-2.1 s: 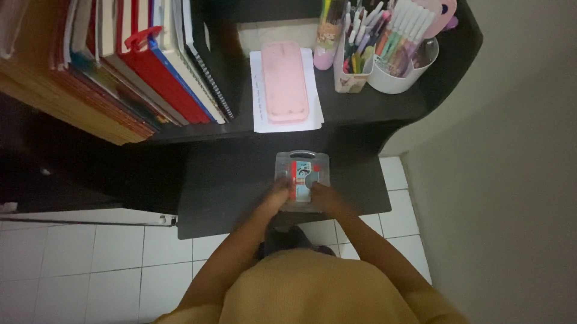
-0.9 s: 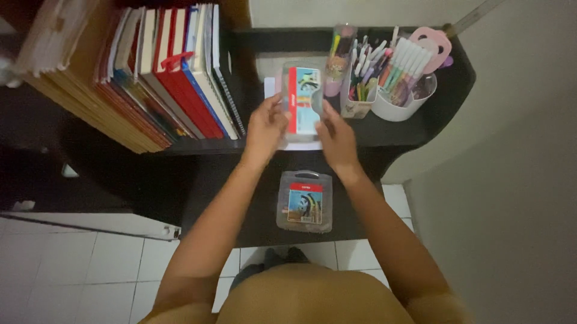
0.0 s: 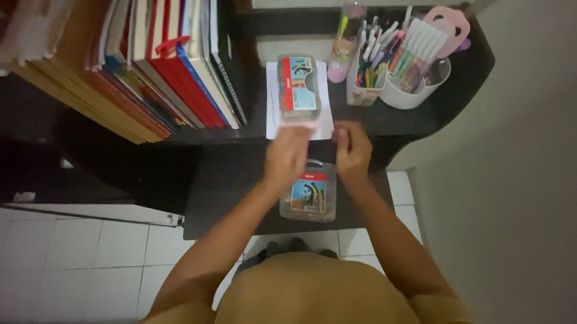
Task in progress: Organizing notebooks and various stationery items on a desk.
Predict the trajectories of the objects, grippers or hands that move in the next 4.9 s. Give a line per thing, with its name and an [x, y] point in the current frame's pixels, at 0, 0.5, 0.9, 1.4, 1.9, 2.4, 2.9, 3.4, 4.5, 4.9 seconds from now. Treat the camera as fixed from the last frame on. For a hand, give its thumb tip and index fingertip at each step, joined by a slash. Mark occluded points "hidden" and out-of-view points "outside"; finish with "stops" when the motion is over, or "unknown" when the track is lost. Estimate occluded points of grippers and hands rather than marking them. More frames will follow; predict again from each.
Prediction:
large clear oil pastel case with handle: [308, 192] [311, 188] [313, 191] [322, 195] [321, 118] [316, 132] [332, 196] [303, 196] [301, 199] [295, 211]
left hand: [302, 140]/[306, 132] [297, 181]/[292, 180] [294, 192]/[289, 192] [296, 201]/[293, 188] [278, 134]/[276, 118] [264, 135]/[267, 127] [275, 125]/[271, 114] [282, 200]/[282, 194] [283, 198]/[283, 200] [286, 113]/[274, 96]
right hand: [337, 132]/[335, 125] [329, 195]/[329, 185] [332, 202]/[331, 202] [344, 202]/[341, 192] [357, 148]/[356, 121] [360, 161]/[356, 129] [378, 210]/[367, 184] [327, 209]/[327, 194] [329, 186]/[328, 182] [334, 111]/[338, 94]

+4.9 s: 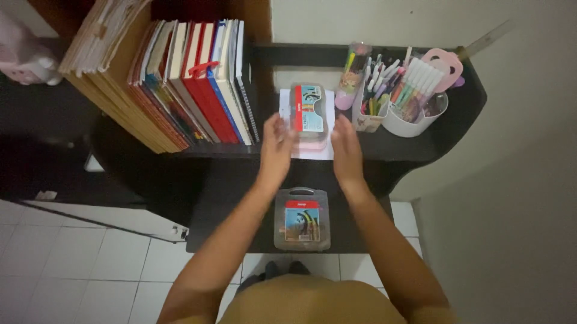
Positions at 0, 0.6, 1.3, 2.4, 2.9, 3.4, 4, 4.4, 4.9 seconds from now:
small clear oil pastel case: [308, 111] [301, 122] [239, 212] [240, 218] stops
pink pencil case: [309, 144] [303, 115] [248, 203] [244, 192] stops
stack of white paper sheets: [307, 125] [307, 125] [307, 125] [307, 125] [299, 159] [301, 194] [297, 224] stops
left hand: [291, 134]/[281, 118] [286, 152]/[277, 130] [239, 218]/[238, 209] [282, 166]/[285, 171] [286, 173]/[286, 169] [281, 188]/[285, 186] [278, 218]/[275, 216] [275, 222]/[274, 217] [271, 225]/[268, 223]
right hand: [335, 136]/[339, 120] [310, 160]/[321, 135] [259, 231]/[258, 207] [345, 152]/[323, 167] [327, 184]/[319, 191] [319, 205]/[312, 199] [316, 228]/[316, 231] [317, 230]/[322, 230] [320, 231]/[326, 224]

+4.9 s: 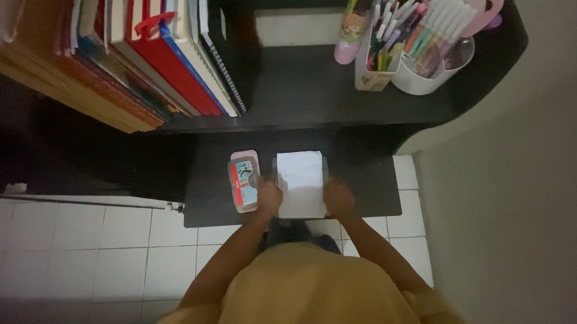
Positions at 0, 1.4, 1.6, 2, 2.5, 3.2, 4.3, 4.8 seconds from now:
large clear oil pastel case with handle: [300, 184] [304, 119] [307, 101] [308, 101] [298, 84] [297, 74] [306, 79] [306, 79]
stack of white paper sheets: [300, 184] [307, 105] [308, 90] [307, 92] [300, 75] [297, 67] [303, 72] [303, 72]
left hand: [275, 187]/[272, 185] [268, 123]/[254, 103] [268, 106]/[262, 96] [287, 129]/[270, 98] [289, 127]/[283, 94] [297, 112]/[291, 75] [252, 139]/[250, 121] [258, 183]/[229, 155]
right hand: [327, 190]/[332, 183] [343, 130]/[357, 103] [346, 110]/[355, 92] [333, 129]/[354, 102] [319, 127]/[342, 87] [301, 107]/[315, 72] [268, 131]/[258, 107] [253, 169]/[246, 153]

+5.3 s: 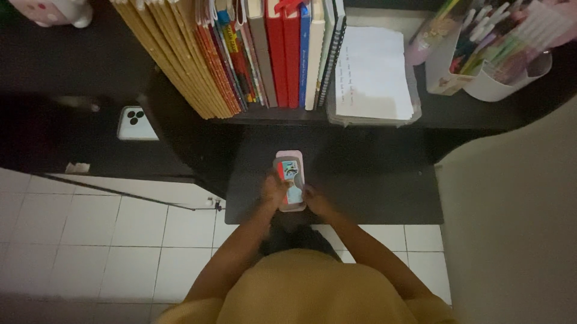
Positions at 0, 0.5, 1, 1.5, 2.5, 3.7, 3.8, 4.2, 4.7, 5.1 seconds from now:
small clear oil pastel case: [290, 183] [307, 177] [336, 183] [336, 194] [365, 204] stops
large clear oil pastel case with handle: [374, 81] [374, 81] [374, 81] [374, 81] [374, 81] [374, 81] [374, 81] [375, 91] [376, 89] [370, 95]
pink pencil case: [289, 156] [289, 156] [294, 184] [294, 181] [392, 123] [384, 79] [384, 79] [378, 79] stops
left hand: [290, 183]/[279, 172] [288, 178]/[292, 163] [297, 180]/[292, 175] [295, 192]/[291, 189] [380, 155]/[378, 130] [389, 117]/[369, 82] [393, 119]/[371, 81] [381, 136]/[371, 82] [381, 135]/[372, 85] [356, 178]/[358, 153]
right hand: [301, 193]/[299, 191] [320, 190]/[323, 169] [349, 193]/[349, 173] [347, 203]/[343, 192] [414, 170]/[403, 160] [402, 133]/[418, 109] [404, 133]/[420, 108] [408, 132]/[433, 107] [398, 134]/[418, 111] [359, 178]/[373, 156]

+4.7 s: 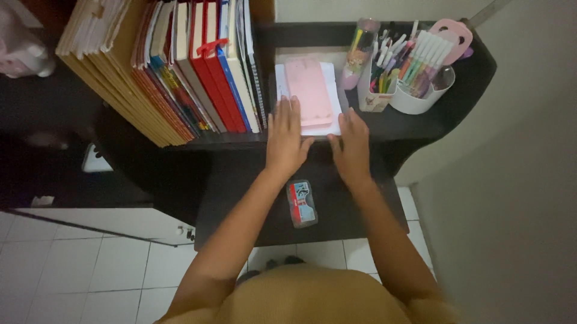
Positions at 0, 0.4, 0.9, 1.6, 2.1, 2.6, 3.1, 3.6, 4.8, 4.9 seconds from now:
small clear oil pastel case: [302, 203] [302, 203] [299, 197] [288, 195] [303, 104] [304, 83] [308, 82] [312, 82] stops
left hand: [311, 141]/[292, 99] [304, 184]/[300, 160] [296, 206]/[288, 183] [285, 207]/[272, 179] [297, 108]/[285, 81] [300, 96]/[289, 72] [301, 93]/[284, 76] [302, 90]/[284, 70] [356, 61]/[341, 36] [362, 59]/[347, 40]
right hand: [328, 139]/[339, 117] [306, 184]/[316, 162] [293, 208]/[303, 185] [284, 224]/[299, 190] [321, 138]/[329, 114] [310, 114]/[320, 94] [311, 115]/[323, 88] [323, 120]/[333, 97] [355, 106]/[392, 81] [353, 105]/[392, 79]

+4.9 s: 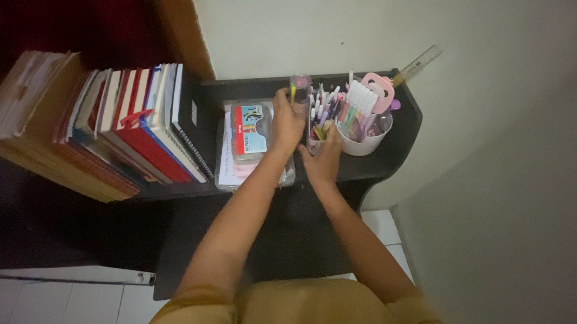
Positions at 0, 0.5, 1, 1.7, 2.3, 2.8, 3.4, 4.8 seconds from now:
clear pen tube with pink base: [298, 97] [299, 92] [300, 151] [295, 171] [313, 165] [312, 165] [315, 164] [355, 144]
round white organizer with markers: [364, 128] [364, 128] [364, 128] [364, 128] [357, 124] [350, 128] [366, 121] [369, 122]
left hand: [303, 106]/[288, 89] [304, 107]/[288, 86] [304, 168]/[288, 140] [304, 187]/[287, 158] [323, 181]/[304, 149] [323, 180]/[307, 153] [325, 180]/[310, 156] [315, 135]/[303, 109]
right hand: [300, 147]/[333, 123] [308, 143]/[334, 121] [314, 153]/[333, 137] [318, 153]/[334, 129] [352, 143]/[359, 136] [342, 151]/[352, 145] [361, 141]/[371, 139] [339, 161]/[365, 138]

